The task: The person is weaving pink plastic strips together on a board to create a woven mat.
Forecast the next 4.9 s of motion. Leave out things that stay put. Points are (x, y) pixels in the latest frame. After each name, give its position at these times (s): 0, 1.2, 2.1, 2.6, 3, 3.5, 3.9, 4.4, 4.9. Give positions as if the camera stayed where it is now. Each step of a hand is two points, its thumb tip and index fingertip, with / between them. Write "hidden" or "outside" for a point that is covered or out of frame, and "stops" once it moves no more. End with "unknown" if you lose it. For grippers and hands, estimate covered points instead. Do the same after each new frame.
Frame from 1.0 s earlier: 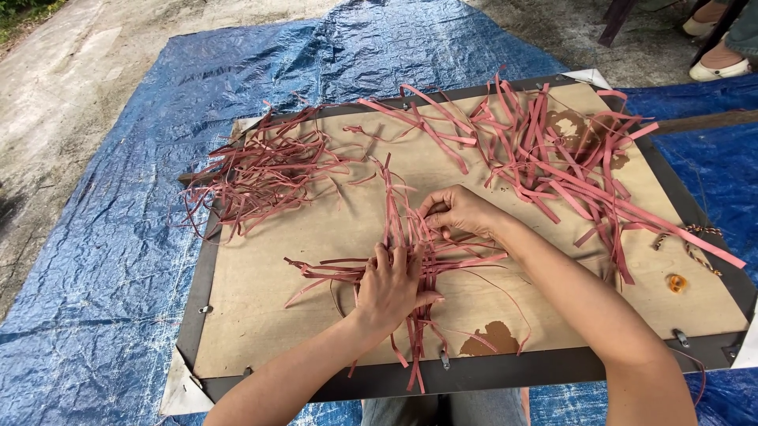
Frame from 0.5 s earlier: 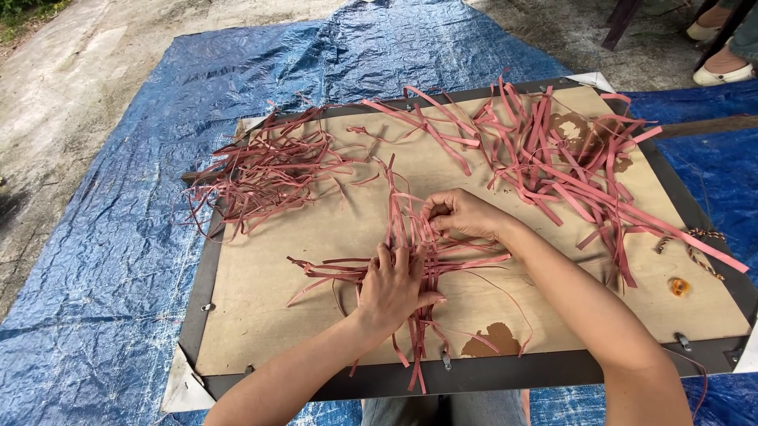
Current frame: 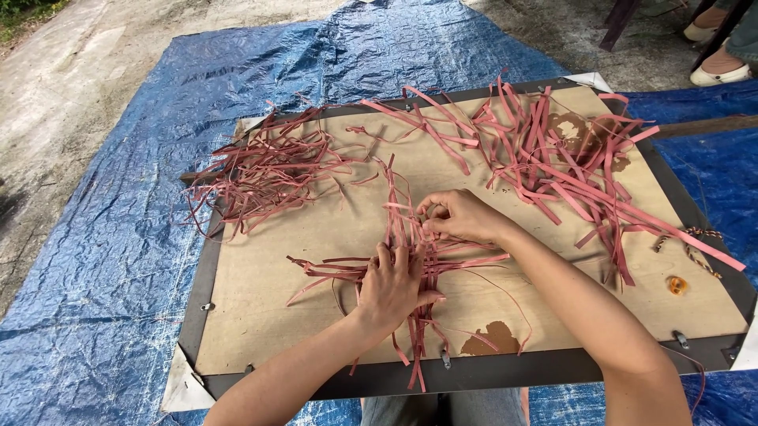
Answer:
left hand: (446, 300)/(423, 244) (447, 300)/(420, 244) (445, 298)/(416, 246) (446, 298)/(413, 248) (446, 297)/(413, 246) (444, 298)/(412, 245) (444, 299)/(409, 243) (439, 283)/(405, 234) (440, 288)/(408, 225)

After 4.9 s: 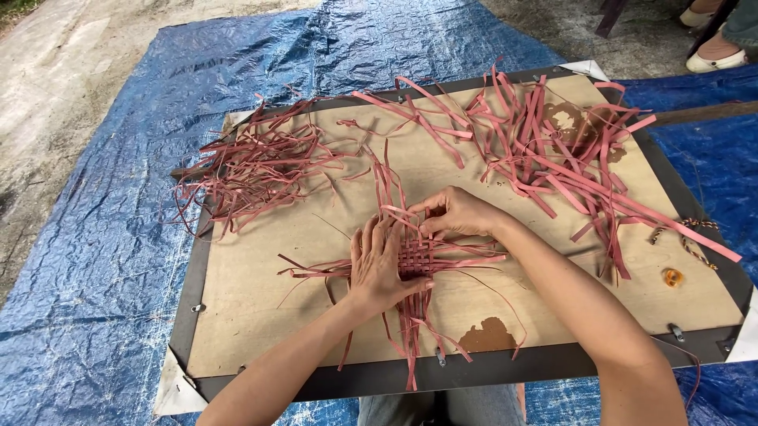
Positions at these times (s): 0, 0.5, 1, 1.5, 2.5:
left hand: (435, 284)/(401, 221) (434, 285)/(408, 229) (434, 284)/(413, 240) (434, 283)/(420, 234) (435, 280)/(403, 229)
right hand: (419, 231)/(407, 209) (421, 227)/(404, 213) (415, 225)/(409, 220) stops

